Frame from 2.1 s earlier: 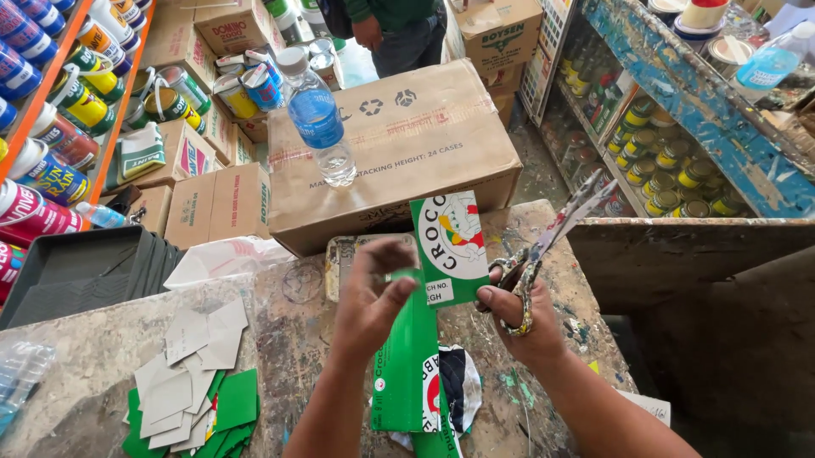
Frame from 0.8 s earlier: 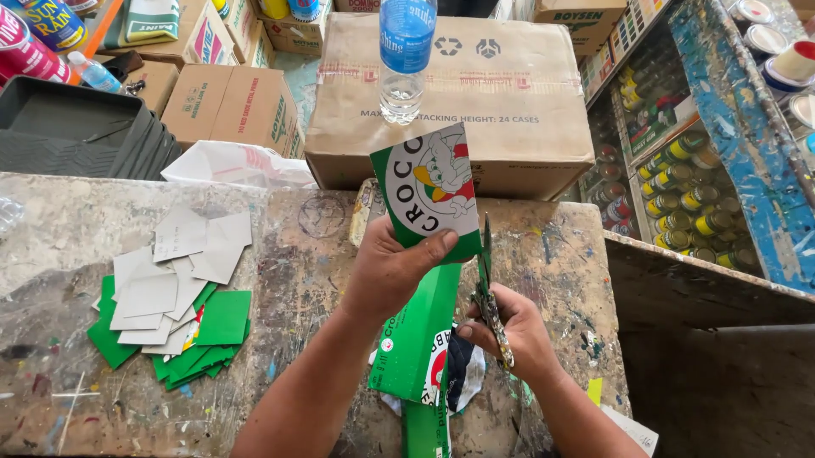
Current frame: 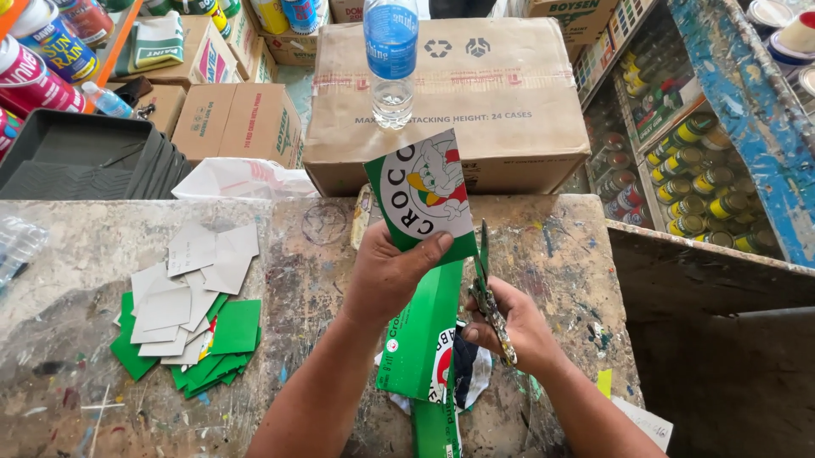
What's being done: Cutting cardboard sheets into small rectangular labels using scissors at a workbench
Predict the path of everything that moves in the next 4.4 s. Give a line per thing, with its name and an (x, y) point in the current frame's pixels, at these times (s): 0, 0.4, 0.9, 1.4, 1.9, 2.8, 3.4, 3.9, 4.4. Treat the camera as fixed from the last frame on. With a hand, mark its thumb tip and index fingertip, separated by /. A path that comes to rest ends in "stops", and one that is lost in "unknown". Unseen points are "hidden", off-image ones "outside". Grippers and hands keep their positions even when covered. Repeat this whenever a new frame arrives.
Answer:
paint-spattered scissors: (485, 290) (488, 286) (487, 281) (571, 264) (534, 265) (454, 302) (455, 308) (468, 297) (449, 310)
small CROCO-printed card with grey back: (422, 197) (430, 200) (443, 207) (496, 277) (456, 290) (410, 252) (407, 254) (433, 262) (336, 236)
left hand: (447, 240)/(453, 219) (459, 237)/(460, 215) (473, 247)/(477, 227) (444, 267)/(484, 236) (455, 288)/(446, 277) (397, 252)/(393, 257) (399, 255)/(389, 265) (425, 258)/(419, 259) (336, 224)/(330, 226)
right hand: (462, 330)/(468, 312) (459, 325)/(468, 308) (455, 316)/(466, 303) (522, 298)/(508, 260) (476, 300)/(487, 282) (443, 355)/(450, 323) (439, 354)/(450, 329) (447, 342)/(457, 317) (441, 347)/(455, 328)

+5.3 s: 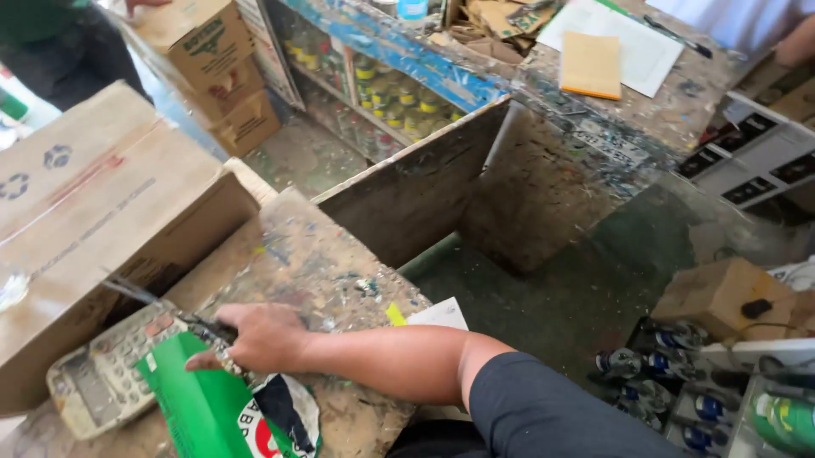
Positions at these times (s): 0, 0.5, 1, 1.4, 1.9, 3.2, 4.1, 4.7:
paint-spattered scissors: (185, 318) (204, 306) (240, 301) (249, 279) (247, 289) (241, 269) (250, 277) (250, 282)
long green cardboard strips with grey backs: (210, 405) (210, 405) (210, 405) (210, 405) (210, 405) outside (285, 380) (286, 384)
right hand: (188, 366)/(228, 342) (212, 353)/(238, 336) (217, 345)/(250, 324) (229, 314)/(246, 296) (223, 329)/(245, 307) (236, 299)/(236, 307) (255, 319)/(243, 325) (275, 318)/(257, 334)

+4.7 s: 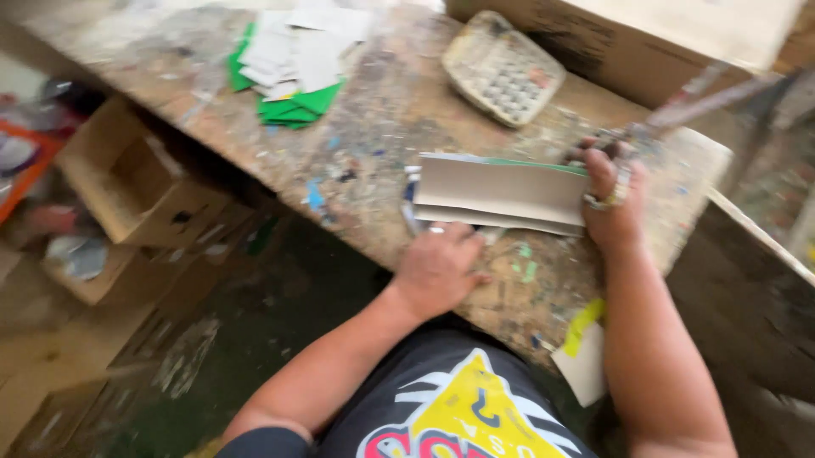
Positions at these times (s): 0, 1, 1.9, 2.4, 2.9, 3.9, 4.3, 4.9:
paint-spattered scissors: (633, 134) (644, 138) (640, 143) (653, 131) (643, 145) hidden hidden (653, 165)
long green cardboard strips with grey backs: (500, 195) (500, 193) (516, 206) (464, 176) (371, 148) (464, 159) (441, 153) (424, 187)
left hand: (490, 282)/(482, 243) (483, 262)/(478, 253) (473, 201)/(500, 154) (444, 170)/(440, 164) (372, 171)/(357, 158) (393, 179)/(418, 171) (351, 169)/(359, 171) (366, 175)/(381, 170)
right hand: (588, 169)/(571, 156) (584, 163)/(589, 152) (587, 167)/(590, 156) (615, 155)/(606, 138) (602, 154)/(601, 146) unknown

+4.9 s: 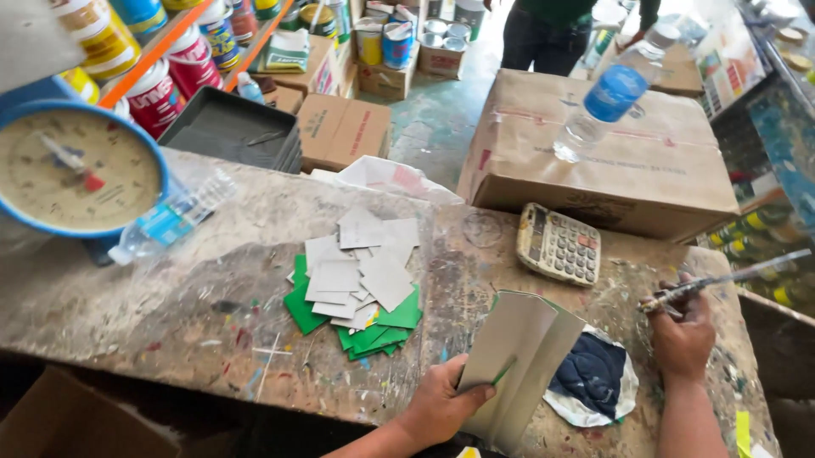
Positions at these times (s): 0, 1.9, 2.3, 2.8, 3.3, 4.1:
paint-spattered scissors: (694, 288) (685, 360) outside outside (794, 403) outside
long green cardboard strips with grey backs: (522, 366) (478, 307) (632, 322) (650, 303) (673, 308) (721, 329)
left hand: (490, 386)/(492, 371) (477, 341)/(464, 313) (630, 338)/(607, 302) (642, 308)/(607, 275) (662, 307)/(624, 280) (729, 438)/(733, 420)
right hand: (650, 299)/(681, 277) (664, 370)/(665, 369) outside outside (787, 436)/(765, 420) outside

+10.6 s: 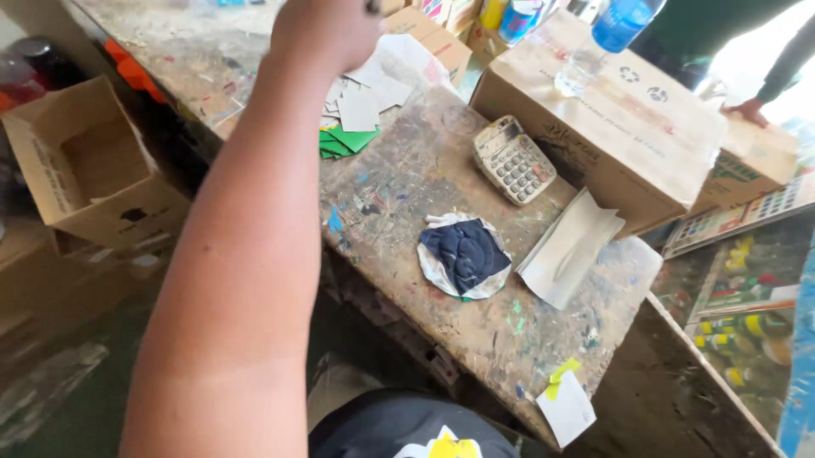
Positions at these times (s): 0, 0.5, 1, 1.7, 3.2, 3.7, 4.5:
paint-spattered scissors: hidden hidden (548, 399) (465, 299) (425, 156) stops
pile of grey and green cut labels: (357, 108) (357, 108) (337, 104) (338, 129) (344, 135) (340, 136) (335, 131)
left hand: (374, 20)/(373, 23) (347, 170)/(359, 128) (353, 113)/(353, 94) (366, 93)/(365, 55) (356, 86)/(367, 69) (346, 67)/(353, 61) (352, 107)/(361, 88)

